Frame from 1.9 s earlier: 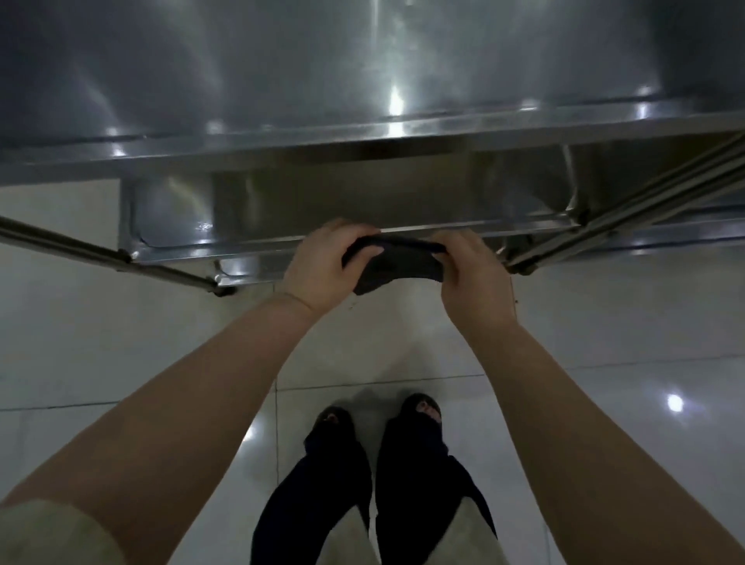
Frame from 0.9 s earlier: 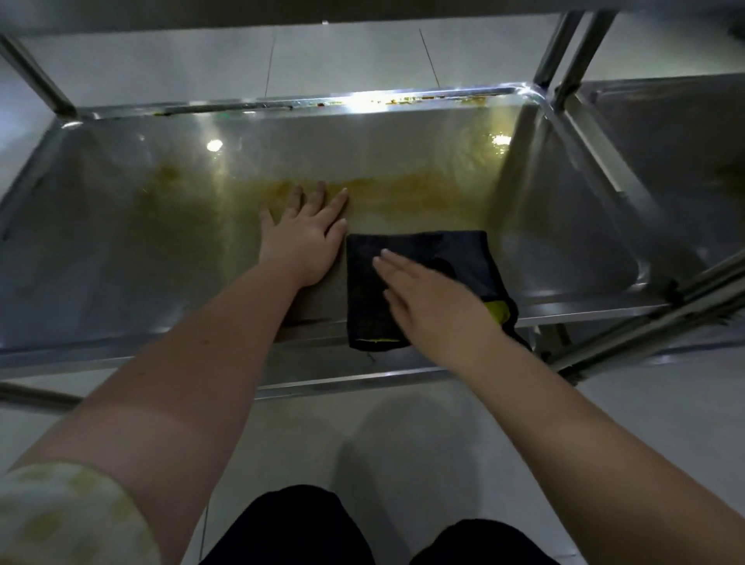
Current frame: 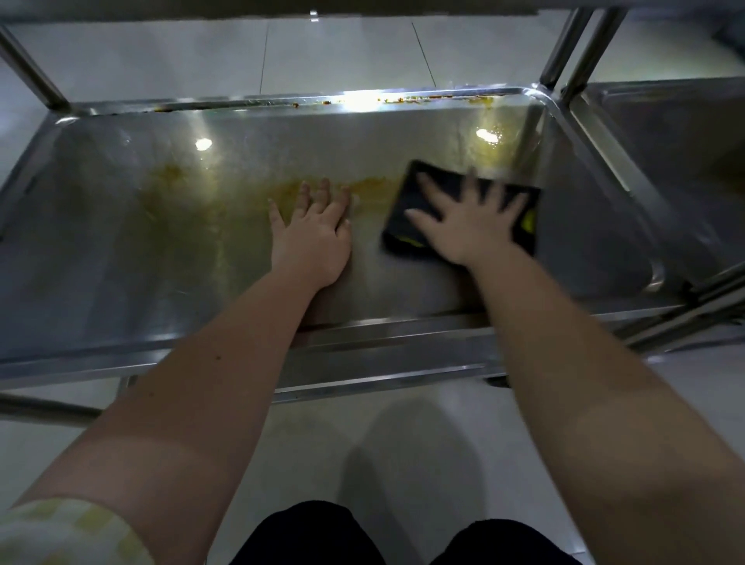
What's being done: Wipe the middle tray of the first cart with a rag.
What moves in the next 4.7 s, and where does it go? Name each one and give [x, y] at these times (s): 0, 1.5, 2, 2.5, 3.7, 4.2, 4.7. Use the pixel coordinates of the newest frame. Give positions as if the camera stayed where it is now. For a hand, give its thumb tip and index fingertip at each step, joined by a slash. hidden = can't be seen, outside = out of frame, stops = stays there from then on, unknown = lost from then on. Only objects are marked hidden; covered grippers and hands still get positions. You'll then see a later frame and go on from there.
dark folded rag: [462, 217] [401, 184] [549, 168] [546, 171] [427, 233] [464, 256] [594, 250]
left hand: [344, 217]/[345, 180] [327, 192]/[324, 155] [332, 191]/[327, 161] [333, 191]/[328, 160] [332, 189]/[326, 161] [330, 191]/[326, 163] [217, 222]/[215, 192]
right hand: [409, 209]/[427, 175] [357, 175]/[374, 142] [494, 155]/[524, 136] [500, 158]/[531, 137] [380, 235]/[391, 192] [405, 258]/[427, 210] [536, 239]/[554, 201]

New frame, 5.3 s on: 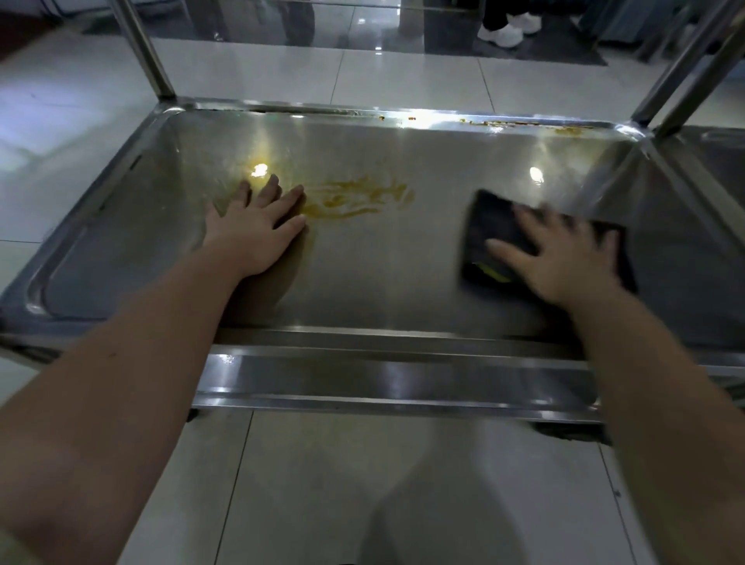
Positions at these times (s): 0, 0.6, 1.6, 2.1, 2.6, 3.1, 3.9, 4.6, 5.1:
dark folded rag: [547, 249] [378, 246] [372, 168] [361, 282] [230, 254] [275, 266] [262, 268] [198, 281] [230, 260]
left hand: [301, 217]/[300, 184] [294, 211]/[299, 181] [289, 207]/[293, 176] [304, 193]/[300, 162] [301, 238]/[284, 194] [338, 263]/[332, 213] [334, 270]/[319, 221] [266, 291]/[252, 233] [306, 264]/[285, 211]
right hand: [489, 244]/[519, 206] [323, 244]/[334, 200] [323, 168]/[341, 140] [366, 222]/[374, 175] [389, 254]/[395, 216] [392, 260]/[401, 217] [337, 240]/[352, 202] [325, 248]/[352, 209] [328, 239]/[350, 206]

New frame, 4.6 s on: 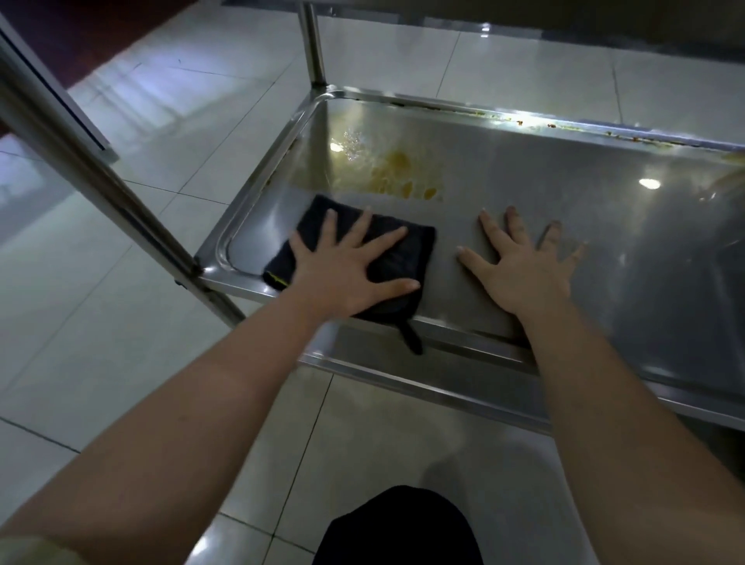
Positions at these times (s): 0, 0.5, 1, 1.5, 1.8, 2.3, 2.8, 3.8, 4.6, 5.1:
dark folded rag: [353, 260] [378, 246] [391, 194] [383, 228] [367, 184] [332, 239] [313, 191] [350, 150] [389, 168] [326, 203]
left hand: [409, 280]/[398, 224] [446, 261]/[427, 207] [452, 201]/[431, 162] [439, 244]/[432, 195] [424, 196]/[409, 156] [385, 256]/[375, 202] [367, 202]/[355, 158] [406, 157]/[381, 124] [437, 181]/[418, 143] [376, 215]/[362, 173]
right hand: [460, 248]/[486, 213] [462, 240]/[484, 210] [472, 209]/[485, 182] [473, 209]/[486, 182] [471, 212]/[485, 184] [440, 234]/[441, 197] [418, 224]/[431, 186] [420, 224]/[433, 186] [420, 230]/[451, 191] [475, 240]/[500, 202]

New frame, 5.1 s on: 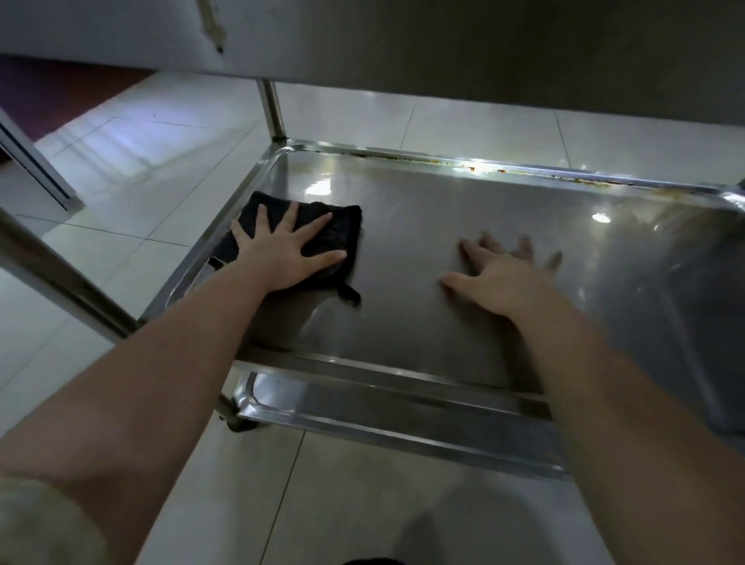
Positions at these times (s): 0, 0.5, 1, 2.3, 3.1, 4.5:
dark folded rag: [291, 243] [362, 276] [410, 326] [575, 348] outside [719, 255]
left hand: [342, 253]/[328, 213] [413, 297]/[396, 244] [486, 364]/[452, 291] [478, 298]/[466, 258] [557, 319]/[554, 279] [586, 287]/[581, 250]
right hand: [440, 273]/[462, 236] [488, 286]/[506, 253] [486, 285]/[506, 252] [522, 350]/[526, 298] outside [664, 242]/[675, 220]

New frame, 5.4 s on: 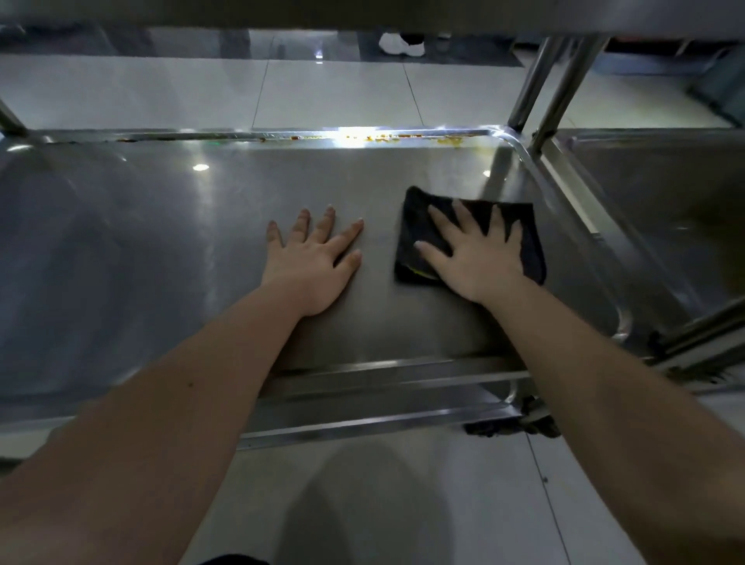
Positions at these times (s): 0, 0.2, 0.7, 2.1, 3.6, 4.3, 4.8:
dark folded rag: [469, 240] [443, 314] [434, 313] [421, 380] [397, 380] [438, 316] [381, 335]
left hand: [358, 249]/[359, 215] [358, 249]/[359, 216] [410, 272]/[393, 247] [380, 363]/[370, 339] [341, 373]/[337, 344] [341, 374]/[335, 345] [338, 377]/[329, 347]
right hand: [421, 241]/[435, 207] [385, 324]/[401, 270] [447, 281]/[453, 262] [435, 359]/[437, 334] [360, 384]/[363, 351] [405, 314]/[412, 293] [352, 341]/[352, 316]

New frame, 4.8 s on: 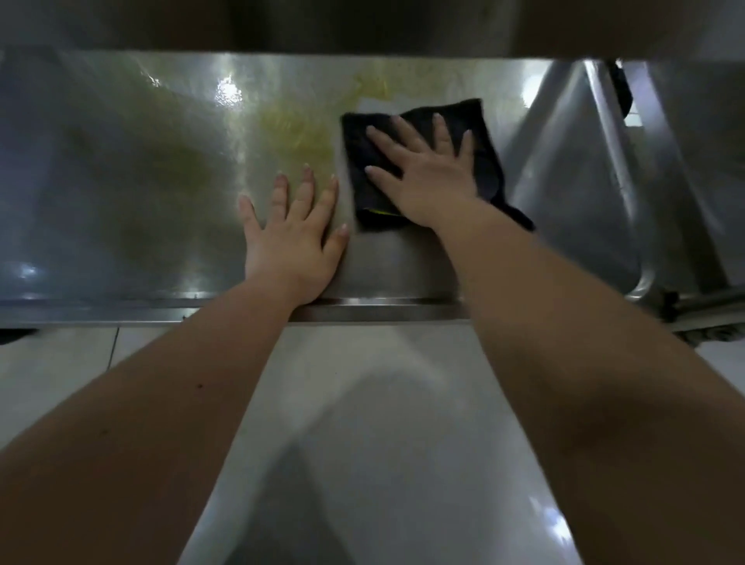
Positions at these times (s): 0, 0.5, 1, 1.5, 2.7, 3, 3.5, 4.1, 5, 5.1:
dark folded rag: [421, 164] [426, 243] [489, 250] [614, 249] [393, 214] [484, 224] [499, 233] [347, 213] [453, 155] [515, 175]
left hand: [343, 222]/[331, 173] [341, 223]/[335, 175] [342, 225]/[338, 179] [339, 226]/[339, 181] [196, 225]/[201, 184] [202, 225]/[205, 184] [194, 222]/[196, 181] [192, 224]/[193, 181] [192, 223]/[185, 177] [191, 224]/[185, 177]
right hand: [371, 167]/[375, 128] [364, 249]/[372, 200] [429, 236]/[449, 191] [553, 229]/[577, 193] [338, 208]/[354, 165] [421, 195]/[460, 167] [443, 225]/[473, 184] [289, 217]/[302, 172] [396, 149]/[427, 117] [460, 154]/[497, 132]

